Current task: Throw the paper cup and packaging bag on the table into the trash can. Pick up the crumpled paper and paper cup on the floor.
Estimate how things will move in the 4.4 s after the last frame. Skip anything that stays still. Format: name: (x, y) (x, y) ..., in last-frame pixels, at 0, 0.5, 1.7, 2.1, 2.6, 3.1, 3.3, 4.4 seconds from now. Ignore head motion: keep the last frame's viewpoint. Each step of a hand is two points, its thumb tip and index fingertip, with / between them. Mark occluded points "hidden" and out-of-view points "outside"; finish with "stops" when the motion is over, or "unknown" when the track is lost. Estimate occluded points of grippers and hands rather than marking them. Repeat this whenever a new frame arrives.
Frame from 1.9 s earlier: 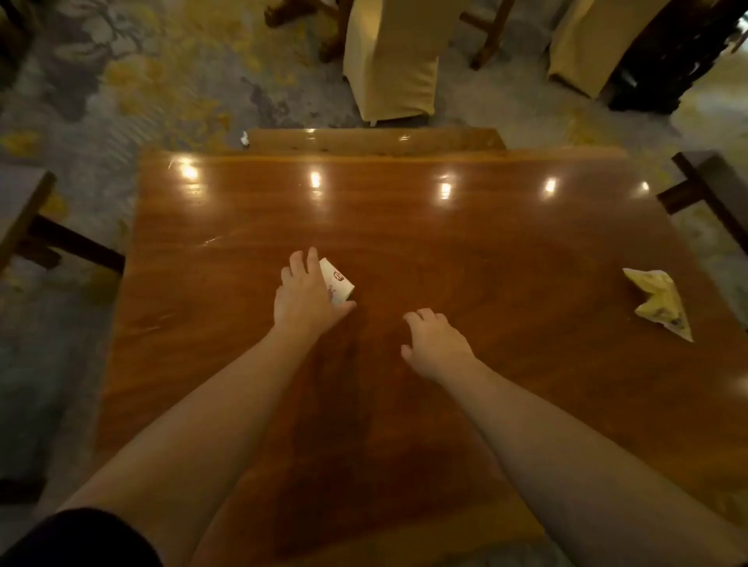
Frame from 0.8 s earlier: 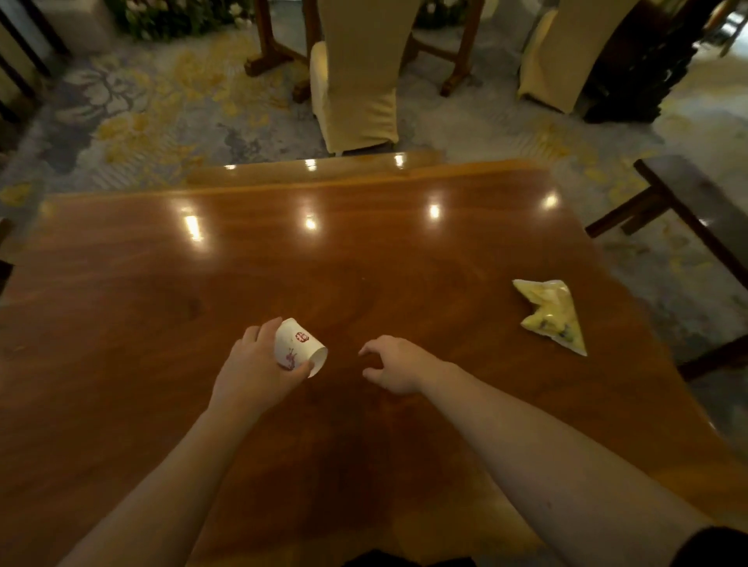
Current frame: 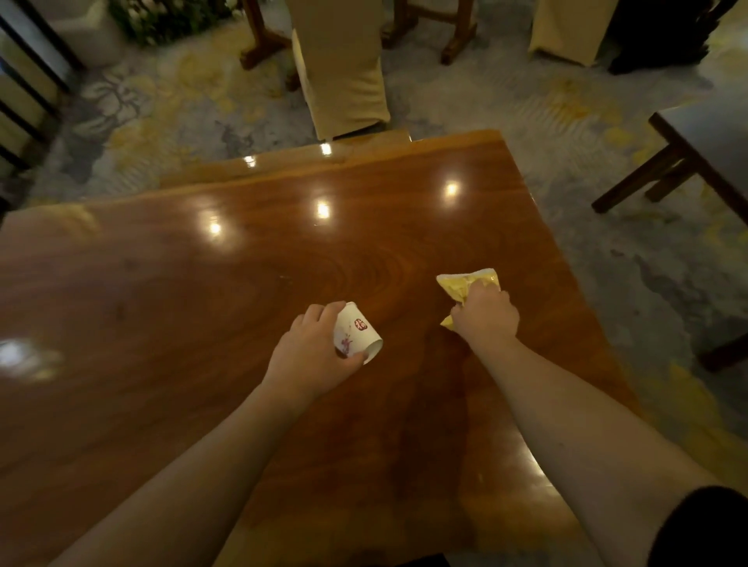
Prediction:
white paper cup with red logo: (355, 333) (298, 407) outside outside (530, 527) (519, 533) (519, 533) hidden
yellow packaging bag: (467, 292) (412, 352) outside outside (554, 529) (534, 532) (534, 532) hidden
left hand: (366, 353)/(343, 298) (317, 422)/(287, 359) outside outside (527, 540)/(510, 493) (509, 527)/(494, 509) (503, 555)/(492, 548) unknown
right hand: (458, 302)/(475, 294) (430, 364)/(437, 361) outside outside (573, 530)/(572, 525) (556, 532)/(554, 525) (558, 554)/(558, 544) outside

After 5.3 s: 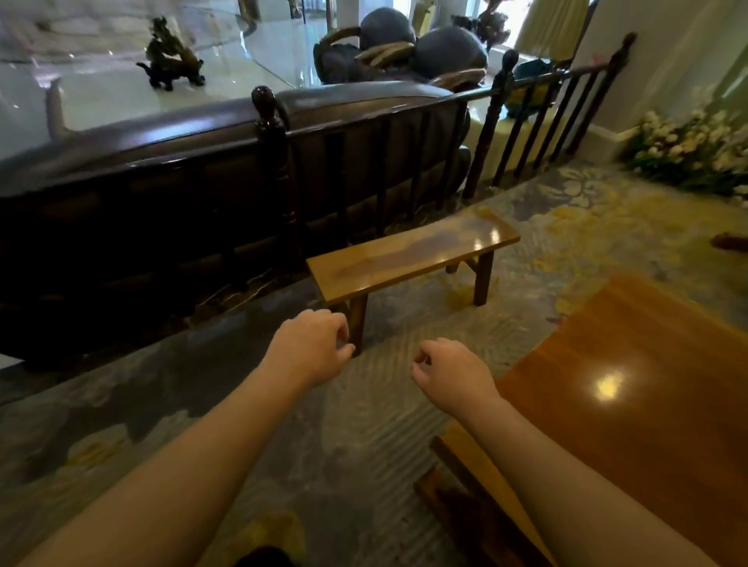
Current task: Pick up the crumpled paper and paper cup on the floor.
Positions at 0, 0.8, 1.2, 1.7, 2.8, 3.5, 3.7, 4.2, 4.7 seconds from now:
crumpled white paper: hidden (624, 296) (624, 296) (624, 296) (624, 296) (621, 297) (620, 298) (660, 281) outside
left hand: (353, 347)/(346, 339) (449, 211)/(446, 204) (544, 186)/(541, 184) (617, 176)/(613, 175) (717, 219)/(712, 221) (631, 291)/(634, 298) (622, 294)/(624, 299) (661, 279)/(660, 280) outside
right hand: (412, 363)/(417, 363) (480, 225)/(483, 231) (574, 201)/(577, 208) (642, 193)/(645, 199) (725, 240)/(724, 245) (636, 308)/(646, 314) (622, 316)/(634, 321) (661, 298)/(661, 304) outside

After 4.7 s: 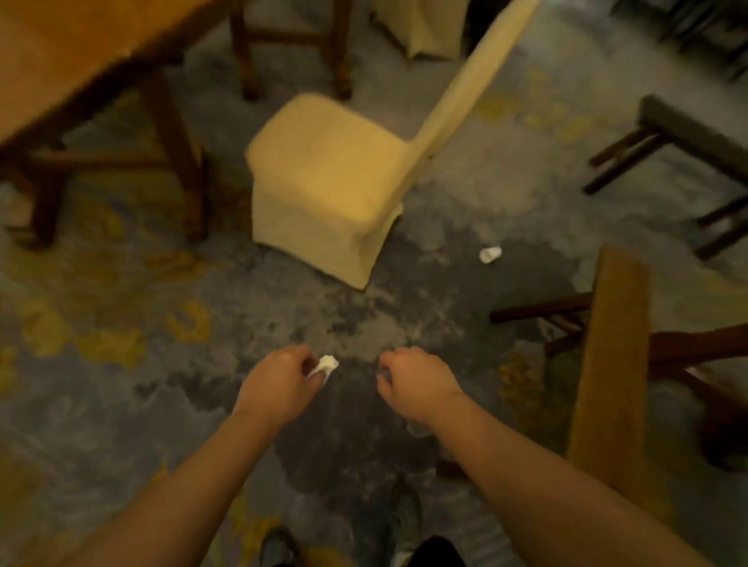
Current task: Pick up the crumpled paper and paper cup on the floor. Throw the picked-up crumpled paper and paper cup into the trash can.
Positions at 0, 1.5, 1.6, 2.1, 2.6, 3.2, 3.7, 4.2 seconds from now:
crumpled white paper: (326, 366) (554, 162) (540, 169) (493, 227) (475, 244) (593, 128) (731, 47) outside
white paper cup: (490, 255) (490, 255) (490, 255) (489, 255) (481, 281) (580, 182) (707, 122) outside
left hand: (326, 371)/(311, 373) (560, 161)/(547, 161) (545, 168)/(534, 169) (493, 227)/(488, 226) (475, 242)/(471, 241) (593, 129)/(588, 127) (726, 49)/(723, 47) outside
right hand: (380, 373)/(385, 368) (595, 192)/(595, 193) (580, 196)/(580, 197) (508, 249)/(502, 236) (495, 269)/(489, 258) (612, 160)/(616, 146) (736, 92)/outside outside

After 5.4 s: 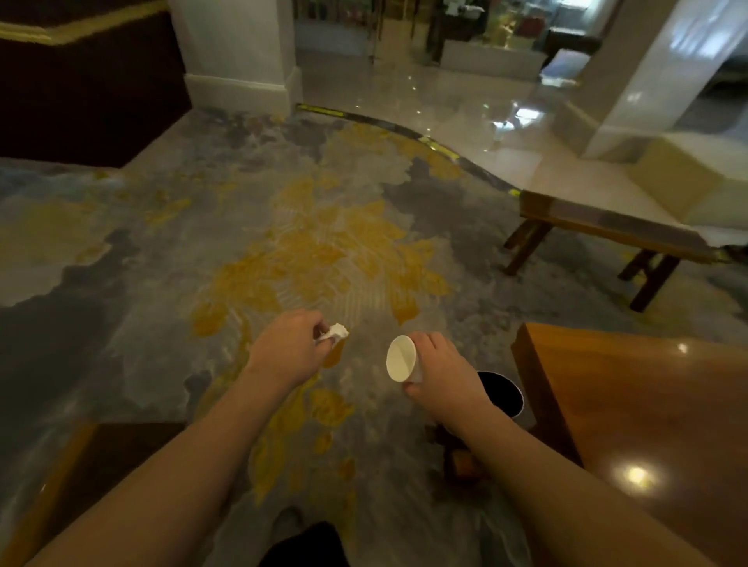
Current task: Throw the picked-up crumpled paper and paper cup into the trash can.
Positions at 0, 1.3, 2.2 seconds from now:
crumpled white paper: (335, 333) (578, 234) (520, 334)
white paper cup: (406, 360) (579, 262) (505, 356)
left hand: (333, 338)/(323, 336) (575, 235)/(570, 230) (521, 332)/(519, 333)
right hand: (402, 383)/(408, 339) (563, 262)/(592, 256) (501, 340)/(512, 363)

